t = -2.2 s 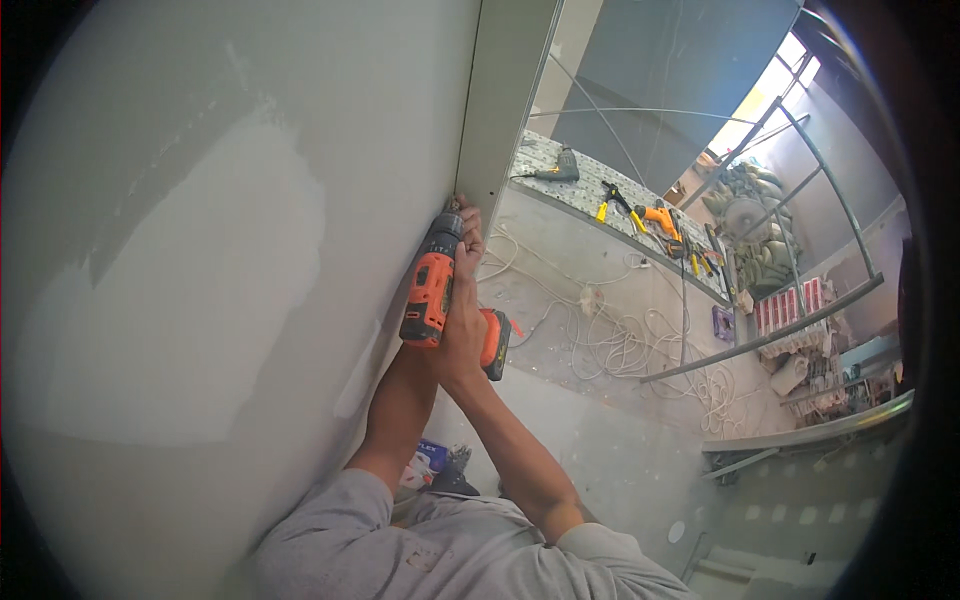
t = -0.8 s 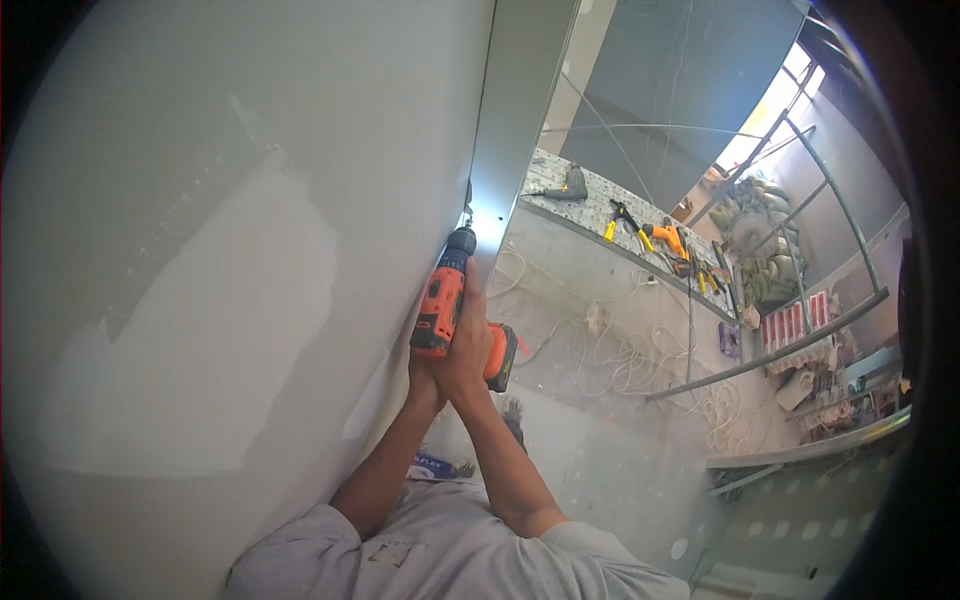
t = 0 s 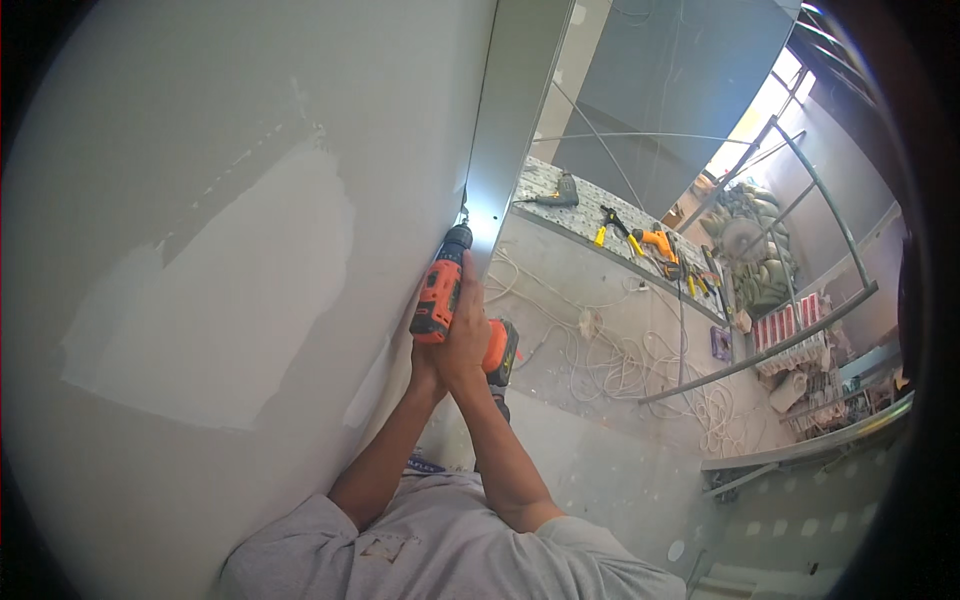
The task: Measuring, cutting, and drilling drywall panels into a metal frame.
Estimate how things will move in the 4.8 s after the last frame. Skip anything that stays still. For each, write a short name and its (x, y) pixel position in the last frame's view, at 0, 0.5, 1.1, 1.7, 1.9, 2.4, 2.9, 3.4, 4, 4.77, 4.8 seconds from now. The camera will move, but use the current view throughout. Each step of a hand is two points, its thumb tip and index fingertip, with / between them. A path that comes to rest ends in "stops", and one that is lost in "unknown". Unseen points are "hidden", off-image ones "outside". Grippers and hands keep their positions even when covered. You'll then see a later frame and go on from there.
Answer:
orange and black cordless drill: (442, 295) (444, 298) (444, 297) (543, 431) (557, 455) (569, 453) (614, 469) (607, 466) (606, 473) (610, 404) (610, 401)
handful of small black screws: hidden hidden hidden (443, 418) (457, 423) (493, 434) (511, 484) (514, 499) (534, 507) (506, 436) (505, 431)
left hand: (443, 313)/(451, 295) (441, 317)/(450, 300) (443, 314)/(454, 299) (445, 405)/(448, 411) (434, 436)/(439, 438) (497, 426)/(499, 428) (510, 469)/(516, 469) (511, 489)/(516, 484) (524, 495)/(529, 489) (501, 414)/(505, 409) (500, 409)/(504, 405)
right hand: (429, 312)/(476, 257) (432, 313)/(477, 259) (433, 312)/(476, 255) (540, 446)/(550, 405) (554, 467)/(562, 433) (567, 465)/(573, 448) (611, 483)/(604, 469) (604, 489)/(600, 471) (609, 494)/(598, 475) (609, 435)/(608, 417) (607, 434)/(606, 415)

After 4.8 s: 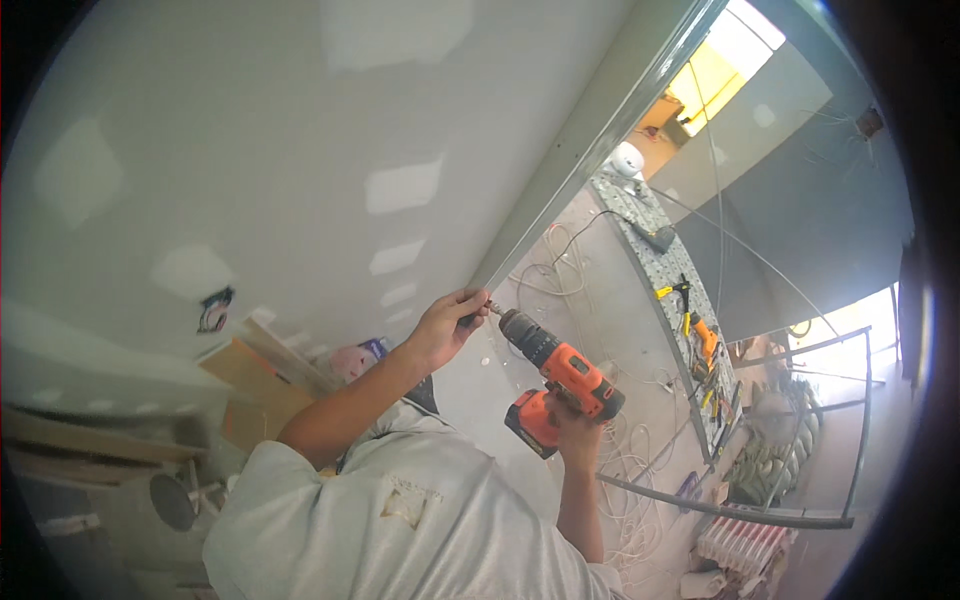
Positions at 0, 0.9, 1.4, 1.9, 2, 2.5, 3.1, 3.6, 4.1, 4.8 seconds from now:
orange and black cordless drill: (570, 372) (586, 306) hidden hidden hidden hidden hidden hidden hidden hidden
left hand: (480, 294)/(486, 297) (528, 206)/(532, 215) unknown
right hand: (546, 398)/(558, 384) (552, 318)/(570, 311) unknown

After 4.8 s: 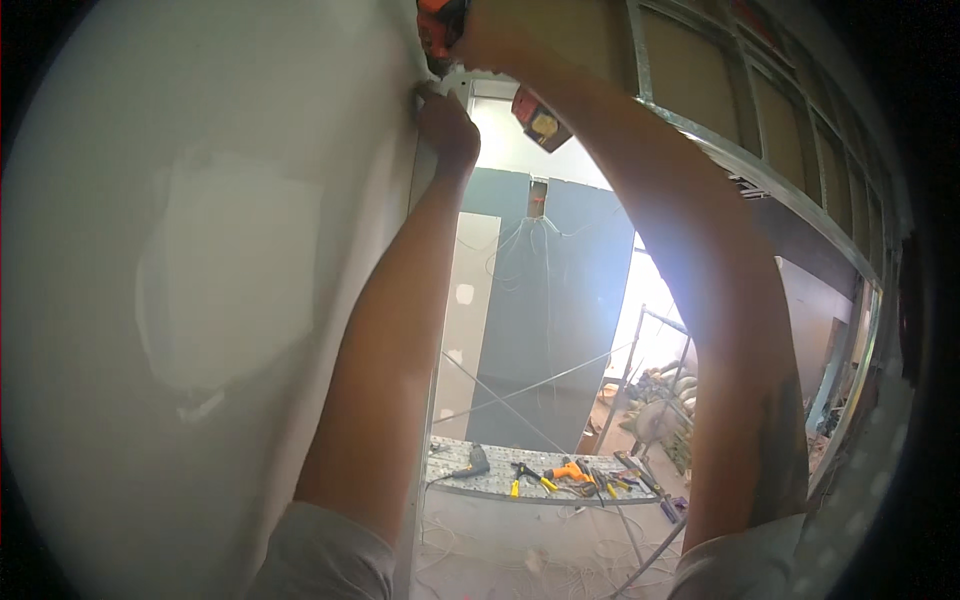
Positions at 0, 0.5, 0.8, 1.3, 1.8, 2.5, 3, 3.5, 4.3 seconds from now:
orange and black cordless drill: (441, 24) (443, 42) (448, 49) (542, 97) (544, 103) (441, 36) (607, 480) outside outside
left hand: (449, 96)/(434, 93) (451, 174)/(425, 137) (457, 178)/(426, 136) (457, 174)/(426, 136) (462, 177)/(426, 134) (441, 178)/(416, 165) outside outside outside
right hand: (449, 44)/(464, 32) (441, 32)/(454, 35) (456, 34)/(468, 38) (454, 46)/(468, 48) (451, 50)/(466, 53) (446, 13)/(443, 11) (599, 508)/(602, 481) outside outside

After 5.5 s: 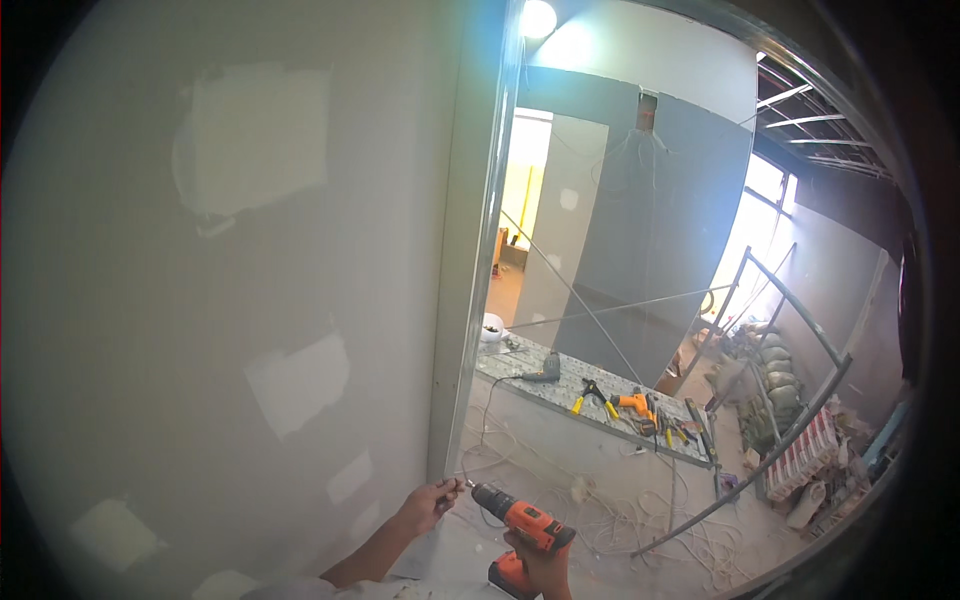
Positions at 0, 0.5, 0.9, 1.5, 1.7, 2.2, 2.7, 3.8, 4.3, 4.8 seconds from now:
orange and black cordless drill: (533, 525) (534, 513) (535, 515) (512, 506) (493, 485) (424, 293) (427, 269) (415, 268) (408, 264) (411, 256)
handful of small black screws: (444, 499) (442, 466) (443, 472) hidden hidden hidden hidden hidden hidden hidden
left hand: (451, 483)/(460, 486) (446, 445)/(454, 445) (447, 446)/(457, 447) (439, 433)/(449, 436) (452, 405)/(465, 411) (436, 264)/(462, 259) (442, 248)/(472, 244) (412, 305)/(433, 279) (413, 302)/(430, 277) (415, 292)/(436, 273)
right hand: (509, 538)/(517, 528) (506, 527)/(511, 517) (503, 530)/(507, 519) (483, 519)/(502, 489) (470, 499)/(503, 457) (458, 326)/(457, 264) (456, 289)/(462, 244) (422, 304)/(456, 241) (421, 297)/(449, 241) (427, 296)/(451, 234)

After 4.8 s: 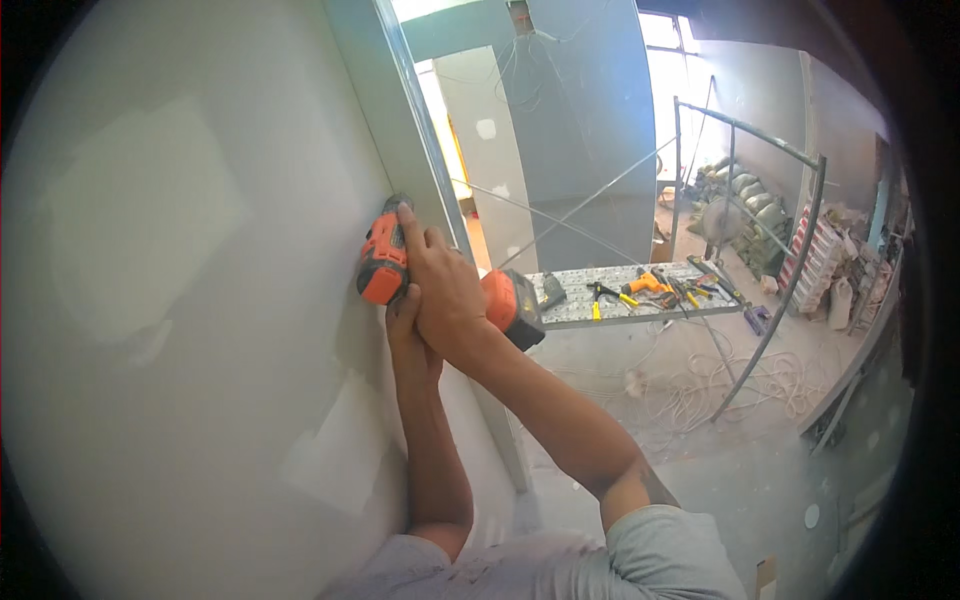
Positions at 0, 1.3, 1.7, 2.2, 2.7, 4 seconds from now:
orange and black cordless drill: (387, 255) (611, 486) (612, 470) (605, 466) (560, 432) (438, 268)
left hand: (411, 289)/(419, 259) (538, 476)/(542, 478) (519, 419)/(527, 416) (513, 400)/(526, 407) (505, 345)/(521, 345) (431, 246)/(441, 220)
right hand: (424, 287)/(417, 211) (599, 505)/(610, 457) (594, 489)/(608, 438) (581, 486)/(597, 435) (548, 451)/(562, 385) (467, 293)/(457, 215)

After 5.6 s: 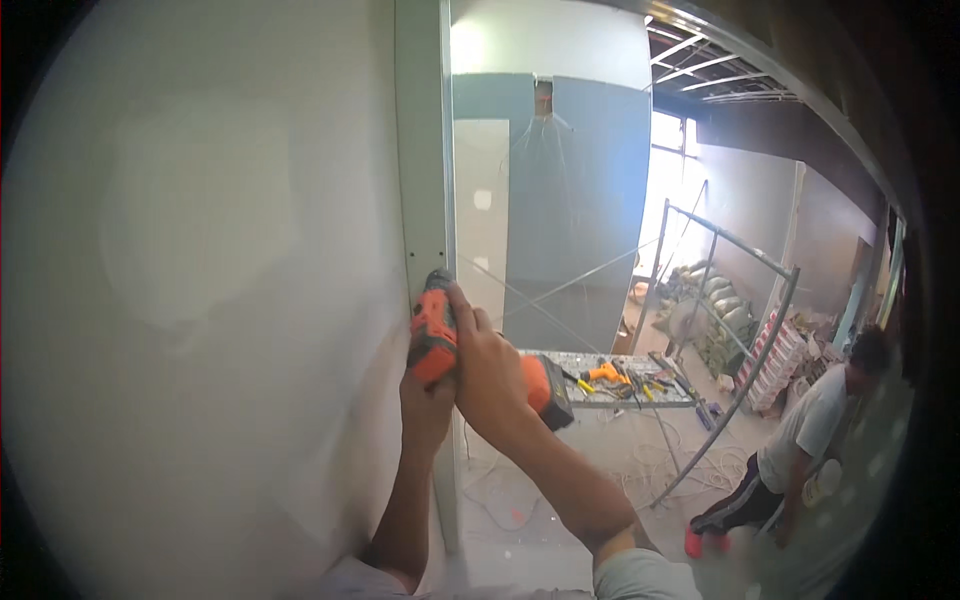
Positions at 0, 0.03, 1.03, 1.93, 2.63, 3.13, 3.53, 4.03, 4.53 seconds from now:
orange and black cordless drill: (437, 330) (444, 346) (649, 566) outside (640, 585) (622, 512) (613, 553) (605, 577) (620, 585)
left hand: (455, 370)/(439, 341) (455, 387)/(443, 364) outside/(540, 597) (447, 574)/(442, 579) (486, 554)/(485, 556) (588, 521)/(601, 522) (588, 531)/(607, 535) (601, 541)/(585, 555) (609, 551)/(602, 556)
right hand: (461, 370)/(464, 295) (469, 384)/(473, 309) (652, 579)/(642, 563) outside (636, 596)/(640, 593) (631, 507)/(618, 516) (614, 528)/(601, 537) (574, 554)/(556, 571) (578, 563)/(567, 574)

